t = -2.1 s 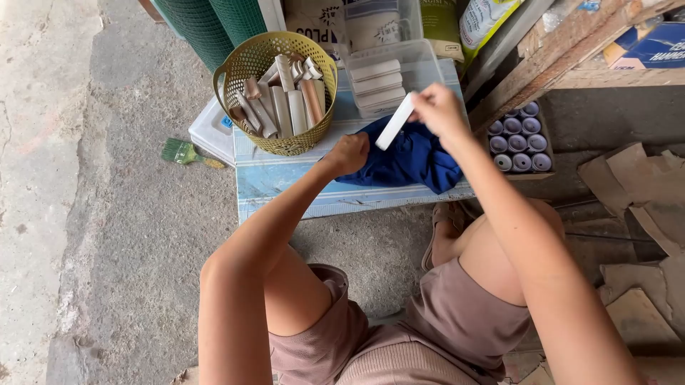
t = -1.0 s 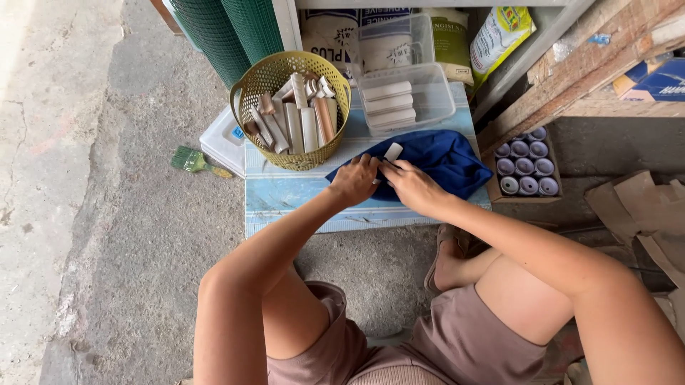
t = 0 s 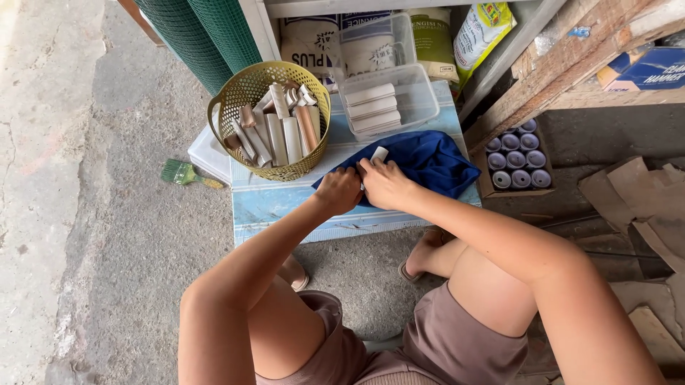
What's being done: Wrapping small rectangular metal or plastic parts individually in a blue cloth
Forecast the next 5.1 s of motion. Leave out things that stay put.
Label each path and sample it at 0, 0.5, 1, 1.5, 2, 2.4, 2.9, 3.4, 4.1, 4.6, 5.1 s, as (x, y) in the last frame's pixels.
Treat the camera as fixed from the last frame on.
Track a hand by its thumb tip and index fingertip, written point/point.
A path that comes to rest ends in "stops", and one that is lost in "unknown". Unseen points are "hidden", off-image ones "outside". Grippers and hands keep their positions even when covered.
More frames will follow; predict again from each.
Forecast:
right hand: (365, 189)/(360, 174) (380, 175)/(366, 172) (367, 176)/(376, 172) (369, 177)/(370, 176) (374, 172)/(373, 170) (365, 184)/(368, 183) (368, 180)/(370, 176) (367, 183)/(373, 185) (368, 177)/(376, 173) stops

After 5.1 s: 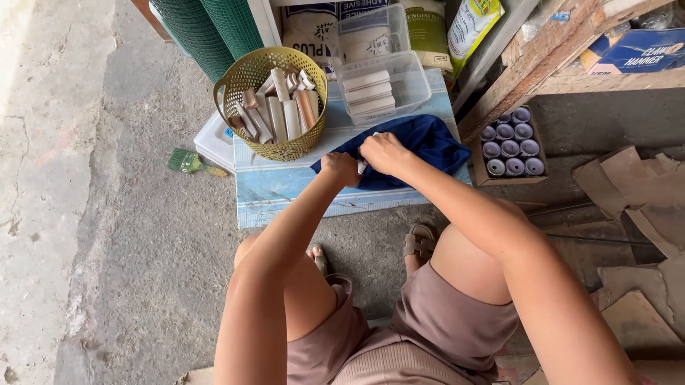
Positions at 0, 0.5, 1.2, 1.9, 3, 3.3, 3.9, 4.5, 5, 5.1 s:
left hand: (357, 176)/(344, 179) (347, 179)/(341, 178) (351, 188)/(344, 169) (360, 181)/(346, 179) (351, 178)/(348, 179) stops

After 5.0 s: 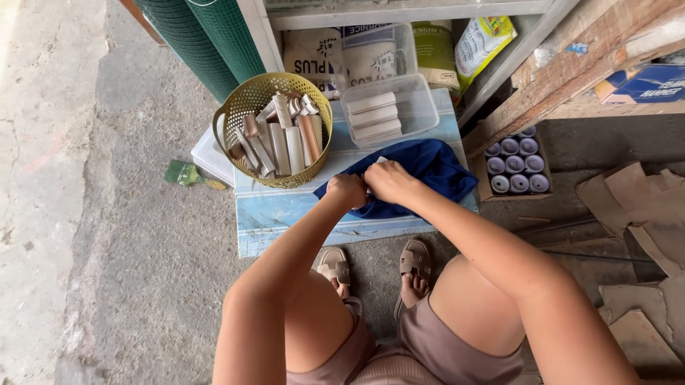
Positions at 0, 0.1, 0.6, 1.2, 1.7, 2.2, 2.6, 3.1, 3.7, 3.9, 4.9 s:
left hand: (352, 199)/(355, 187) (353, 200)/(355, 194) (366, 201)/(356, 182) (363, 201)/(351, 195) (355, 197)/(353, 200) (362, 203)/(353, 199) (362, 201)/(353, 197) (364, 204)/(353, 197) (366, 205)/(354, 197) (366, 205)/(355, 196) (362, 199)/(352, 202)
right hand: (369, 184)/(378, 188) (368, 184)/(377, 186) (370, 182)/(377, 186) (372, 194)/(367, 185) (368, 190)/(362, 181) (370, 198)/(365, 191) (368, 198)/(363, 192) (369, 193)/(363, 185) (384, 172)/(380, 162) (369, 194)/(363, 185) (378, 180)/(373, 168)

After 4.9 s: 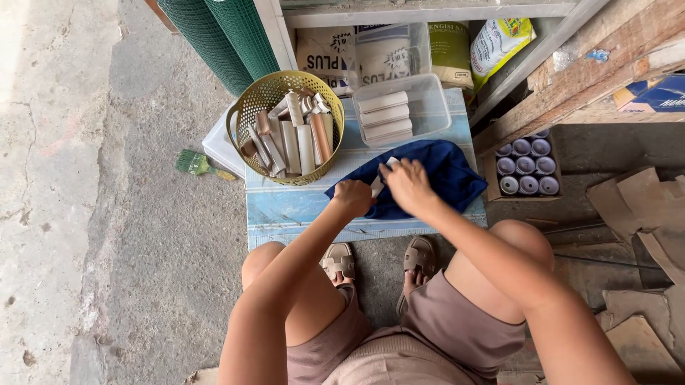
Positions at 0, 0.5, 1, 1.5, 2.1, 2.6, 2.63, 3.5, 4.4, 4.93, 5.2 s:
right hand: (385, 181)/(380, 169) (382, 183)/(380, 172) (383, 198)/(377, 187) (376, 204)/(375, 194) (384, 193)/(378, 182) (390, 180)/(384, 168) (391, 181)/(383, 168) (393, 177)/(388, 166) (394, 176)/(387, 169) (383, 189)/(379, 184) (387, 180)/(381, 172)

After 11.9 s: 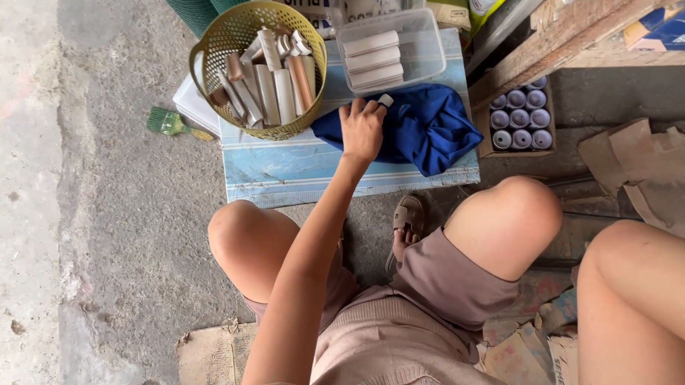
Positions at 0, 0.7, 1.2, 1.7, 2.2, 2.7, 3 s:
left hand: (375, 113)/(382, 118) (376, 119)/(381, 124) (369, 114)/(376, 118) (371, 127)/(374, 119) (360, 162)/(356, 127) (366, 180)/(351, 138) (368, 179)/(355, 139)

